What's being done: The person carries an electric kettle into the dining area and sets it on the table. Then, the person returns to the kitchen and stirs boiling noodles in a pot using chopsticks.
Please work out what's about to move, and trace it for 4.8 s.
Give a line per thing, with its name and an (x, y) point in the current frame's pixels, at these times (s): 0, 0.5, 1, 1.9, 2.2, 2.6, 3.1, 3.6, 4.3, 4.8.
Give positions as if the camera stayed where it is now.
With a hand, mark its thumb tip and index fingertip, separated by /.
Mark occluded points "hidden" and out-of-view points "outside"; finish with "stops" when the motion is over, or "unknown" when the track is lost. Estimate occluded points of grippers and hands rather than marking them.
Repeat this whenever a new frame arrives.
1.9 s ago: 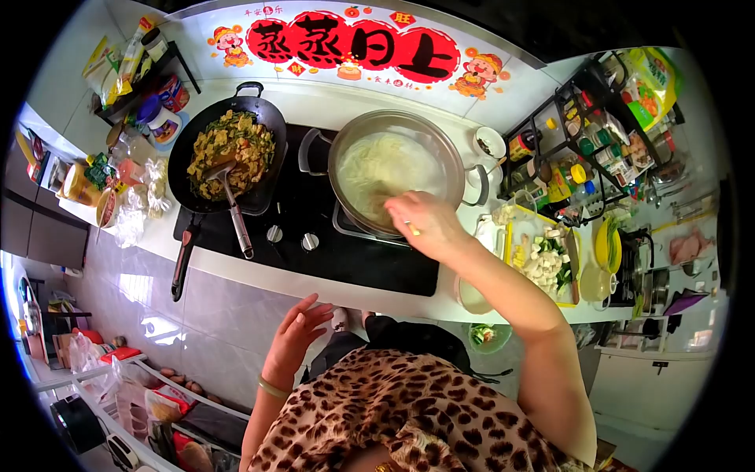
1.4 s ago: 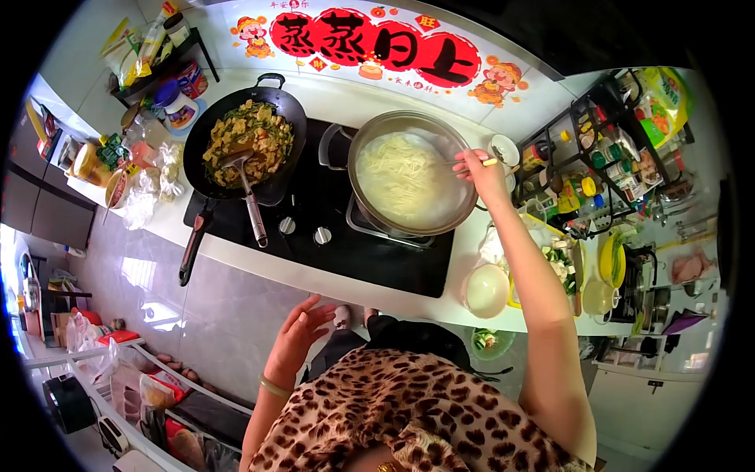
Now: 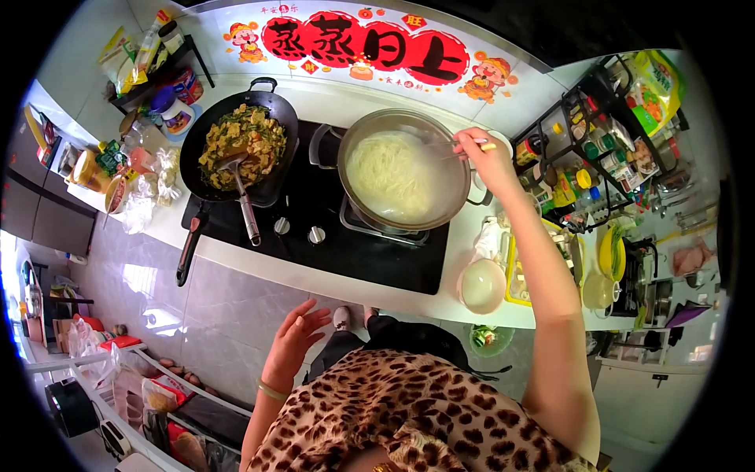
pair of metal chopsticks with yellow ends: (464, 151) (428, 169) (445, 176) (444, 172) (419, 167) (391, 199) (488, 159) (439, 146) (416, 190) (483, 140)
right hand: (462, 136)/(456, 139) (433, 150)/(422, 163) (429, 159)/(420, 160) (440, 154)/(430, 167) (430, 147)/(414, 156) (382, 198)/(379, 202) (484, 147)/(477, 152) (450, 121)/(438, 138) (412, 193)/(409, 186) (485, 122)/(475, 133)

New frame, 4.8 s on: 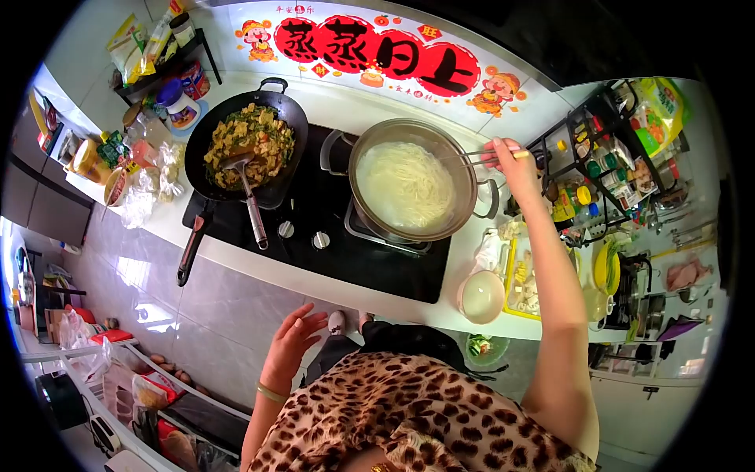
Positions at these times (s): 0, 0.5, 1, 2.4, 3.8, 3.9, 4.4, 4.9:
pair of metal chopsticks with yellow ends: (493, 156) (437, 182) (435, 180) (453, 176) (414, 186) (415, 189) (428, 203) (491, 253)
pale noodles: (408, 183) (402, 187) (402, 184) (401, 185) (395, 184) (393, 183) (400, 180) (406, 184)
right hand: (496, 138)/(486, 148) (454, 147)/(444, 163) (440, 158)/(432, 172) (456, 161)/(447, 169) (413, 182)/(410, 178) (415, 186)/(415, 183) (429, 198)/(425, 199) (504, 253)/(493, 250)

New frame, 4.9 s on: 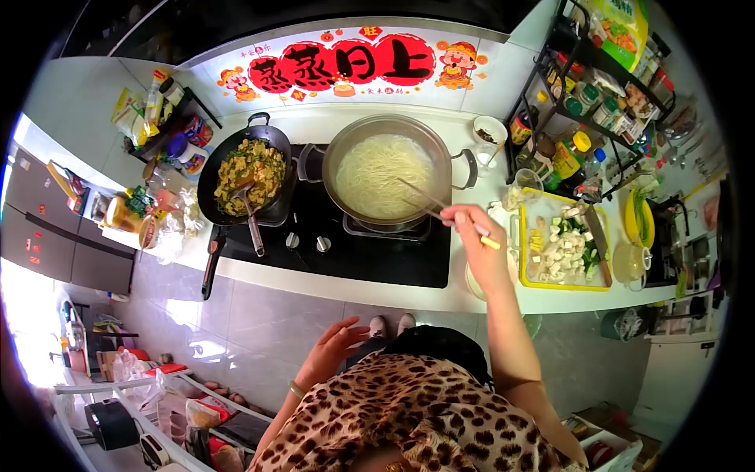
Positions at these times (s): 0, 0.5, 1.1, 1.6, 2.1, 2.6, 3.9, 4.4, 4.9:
pair of metal chopsticks with yellow ends: (446, 216) (472, 223) (450, 209) (454, 211) (476, 222) (477, 238) (448, 217) (464, 228) (470, 222)
left hand: (344, 330)/(358, 320) (353, 313)/(362, 307) (326, 245)/(315, 238) stops
right hand: (459, 213)/(450, 213) (488, 226)/(476, 221) (474, 210)/(462, 205) (478, 216)/(466, 210) (482, 228)/(472, 218) (480, 233)/(470, 225) (479, 222)/(467, 217) (470, 223)/(458, 217) (479, 225)/(466, 217)

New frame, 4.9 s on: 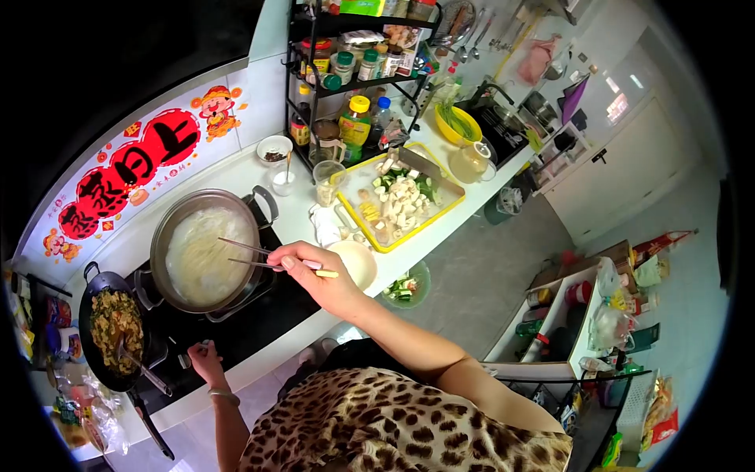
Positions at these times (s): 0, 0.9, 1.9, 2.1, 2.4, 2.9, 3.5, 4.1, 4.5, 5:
pair of metal chopsticks with yellow ends: (278, 261) (257, 268) (258, 268) (256, 268) (233, 208) (231, 237) (218, 214) (206, 227) (208, 283) (218, 223)
pale noodles: (209, 256) (209, 256) (209, 256) (209, 256) (209, 256) (205, 258) (206, 254) (200, 271) (197, 257) (218, 244)
right hand: (286, 259)/(274, 258) (279, 255)/(272, 255) (279, 257)/(270, 258) (275, 258)/(269, 257) (220, 201)/(221, 201) (215, 218)/(223, 232) (207, 205)/(218, 210) (207, 202)/(206, 217) (204, 289)/(203, 284) (208, 218)/(214, 220)

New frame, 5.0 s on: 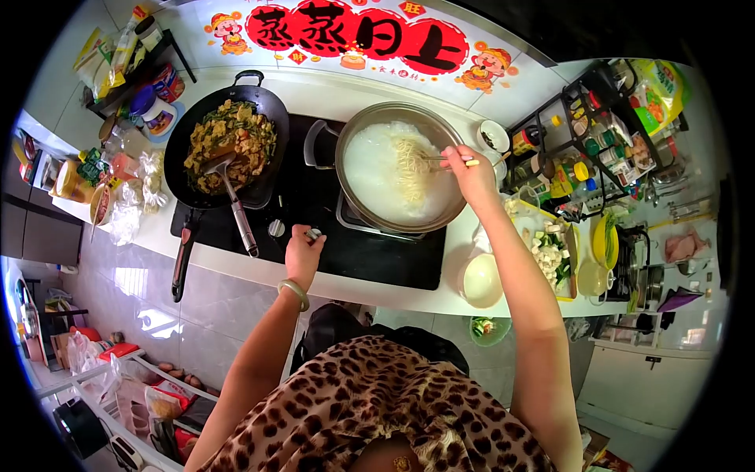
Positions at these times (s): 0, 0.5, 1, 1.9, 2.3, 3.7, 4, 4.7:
pair of metal chopsticks with yellow ends: (448, 162) (438, 165) (405, 197) (439, 178) (419, 184) (500, 234) (497, 232) (491, 229)
pale noodles: (409, 169) (383, 181) (385, 154) (394, 174) (389, 177) hidden hidden hidden
right hand: (446, 150)/(444, 155) (451, 146)/(434, 154) (398, 199)/(397, 191) (447, 155)/(432, 166) (413, 179)/(408, 178) (508, 235)/(497, 228) (505, 232)/(493, 224) (512, 231)/(495, 224)

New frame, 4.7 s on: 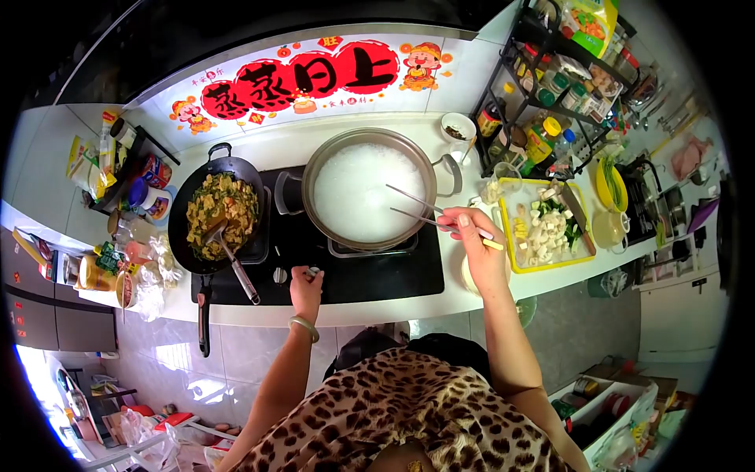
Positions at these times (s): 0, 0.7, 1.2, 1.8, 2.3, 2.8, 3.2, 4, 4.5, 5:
pair of metal chopsticks with yellow ends: (444, 219) (442, 220) (441, 218) (443, 221) (456, 223) (452, 228) (447, 227) (432, 234) stops

